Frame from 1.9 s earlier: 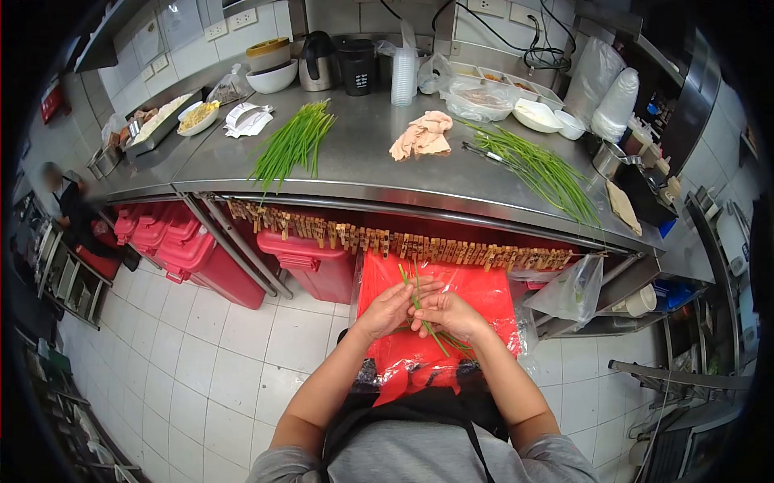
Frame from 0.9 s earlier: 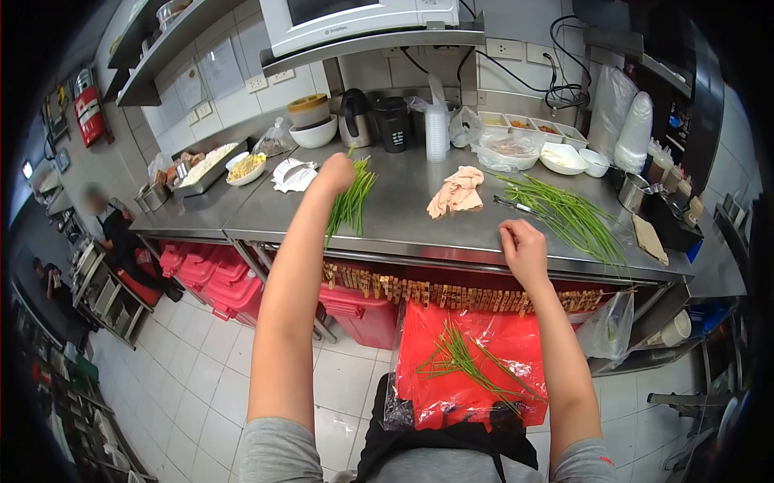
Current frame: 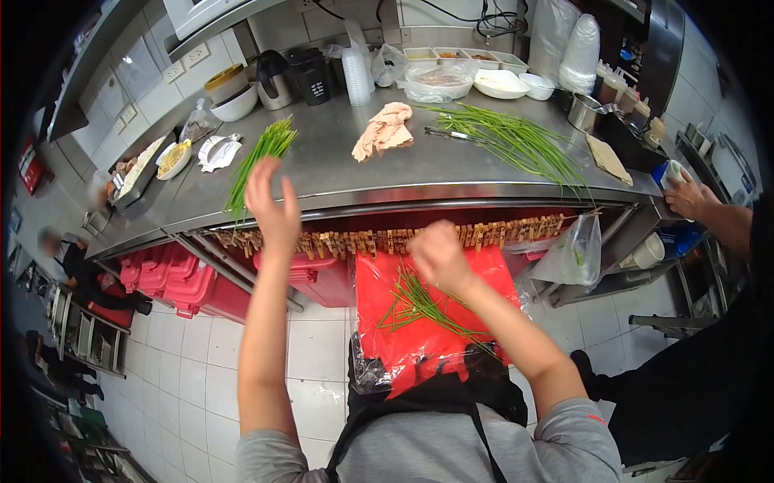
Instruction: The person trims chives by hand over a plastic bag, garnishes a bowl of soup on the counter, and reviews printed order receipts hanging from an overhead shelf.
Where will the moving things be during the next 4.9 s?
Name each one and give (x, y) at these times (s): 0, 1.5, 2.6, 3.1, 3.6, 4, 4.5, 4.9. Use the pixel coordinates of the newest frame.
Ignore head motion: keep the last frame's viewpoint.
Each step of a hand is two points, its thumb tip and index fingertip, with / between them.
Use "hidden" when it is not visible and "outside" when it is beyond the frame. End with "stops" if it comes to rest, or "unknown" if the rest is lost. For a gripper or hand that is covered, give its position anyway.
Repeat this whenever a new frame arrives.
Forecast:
green chive stalk: hidden (409, 288) (413, 281) (425, 260) (410, 274) (276, 153) (288, 158) (288, 158)
left hand: (287, 180)/(279, 161) (402, 283)/(405, 282) (407, 277)/(407, 279) (419, 279)/(426, 275) (400, 282)/(408, 283) (411, 318)/(411, 304) (420, 325)/(413, 302) (411, 320)/(415, 307)
right hand: (418, 250)/(418, 249) (417, 295)/(418, 295) (415, 283)/(415, 283) (423, 264)/(422, 261) (412, 268)/(409, 267) (267, 143)/(272, 150) (366, 310)/(355, 284) (418, 308)/(413, 284)

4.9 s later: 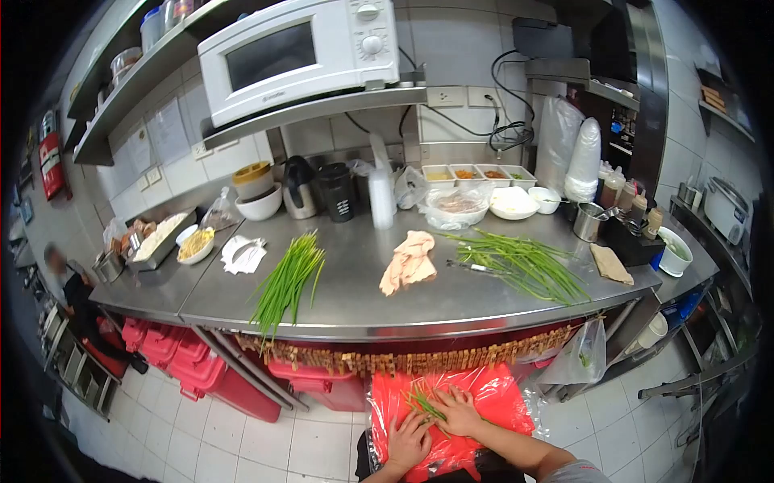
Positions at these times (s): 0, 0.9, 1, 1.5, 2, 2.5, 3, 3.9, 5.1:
left hand: (428, 434)/(432, 423) (417, 386)/(413, 371) (420, 391)/(414, 376) (564, 363)/(545, 381) (585, 243)/(590, 235) (493, 162)/(496, 156) (494, 170)/(494, 174) (523, 148)/(520, 151) (675, 227)/(674, 228)
right hand: (434, 421)/(429, 400) (424, 382)/(429, 372) (439, 387)/(436, 374) (598, 417)/(591, 411) (629, 277)/(618, 280) (527, 177)/(519, 176) (515, 183)/(511, 186) (587, 144)/(581, 148) (694, 236)/(693, 229)

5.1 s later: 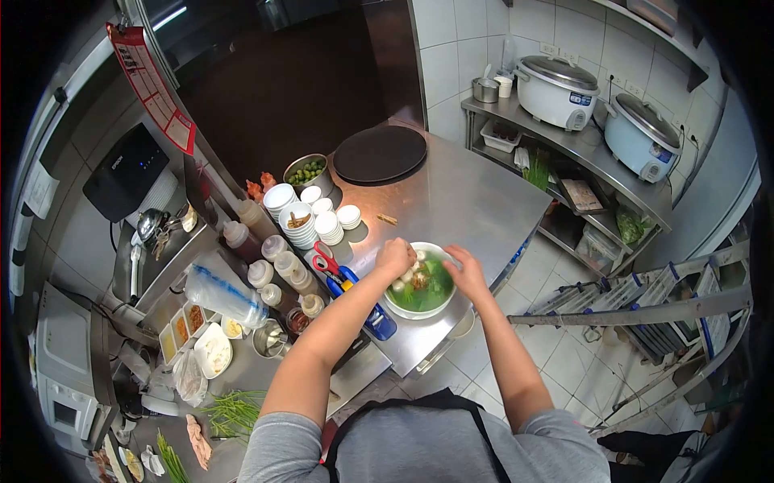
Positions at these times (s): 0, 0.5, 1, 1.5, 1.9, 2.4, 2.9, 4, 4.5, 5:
white bowl of soup with saucer: (421, 283) (421, 282) (421, 282) (420, 280) (420, 261) (423, 220) (423, 197) stops
printed order receipt: (39, 190) (39, 190) (39, 190) (39, 190) (39, 190) (39, 190) (39, 190) (39, 190) (35, 197) (25, 252)
wooden clothespin: hidden hidden hidden hidden (302, 217) (335, 179) (383, 211) stops
left hand: (410, 259)/(413, 258) (395, 225)/(399, 218) (351, 190)/(353, 189) (288, 205)/(287, 205) (289, 210)/(284, 208) (337, 179)/(332, 176) (376, 206)/(375, 210) (50, 215)/(62, 197) (41, 236)/(45, 227) unknown
right hand: (449, 263)/(448, 249) (426, 326)/(432, 318) (425, 309)/(432, 305) (425, 306)/(431, 303) (424, 290)/(430, 285) (428, 247)/(431, 244) (431, 222)/(431, 221) (446, 251)/(448, 247) (442, 290)/(442, 290) (440, 300)/(439, 301)

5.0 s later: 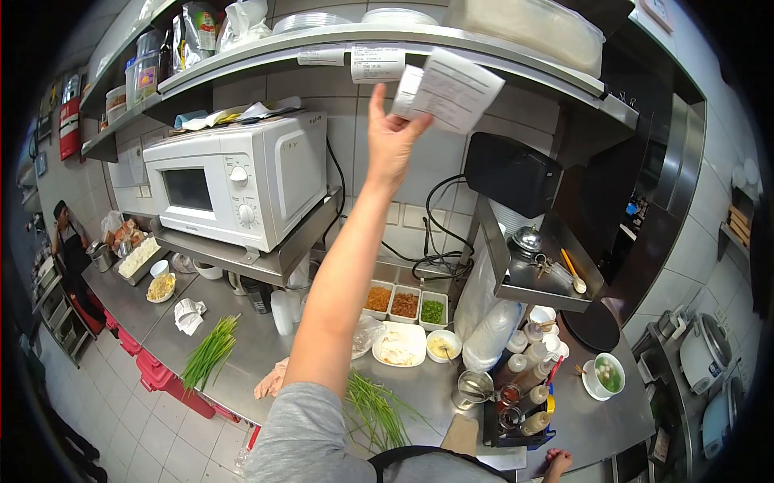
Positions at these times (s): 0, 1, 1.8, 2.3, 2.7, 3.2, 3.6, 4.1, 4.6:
printed order receipt: (458, 91) (357, 160) (208, 301) (174, 287) (183, 312) stops
printed order receipt: (409, 93) (380, 199) hidden hidden hidden hidden hidden hidden hidden
left hand: (427, 112)/(389, 88) (345, 202)/(345, 203) (207, 312)/(201, 308) (176, 292)/(169, 292) (187, 313)/(181, 314) (174, 361)/(159, 358) unknown
right hand: (564, 449)/(564, 450) (613, 300)/(611, 290) (509, 240)/(525, 213) (520, 251)/(533, 220) (550, 238)/(552, 230) (543, 240)/(549, 223) unknown

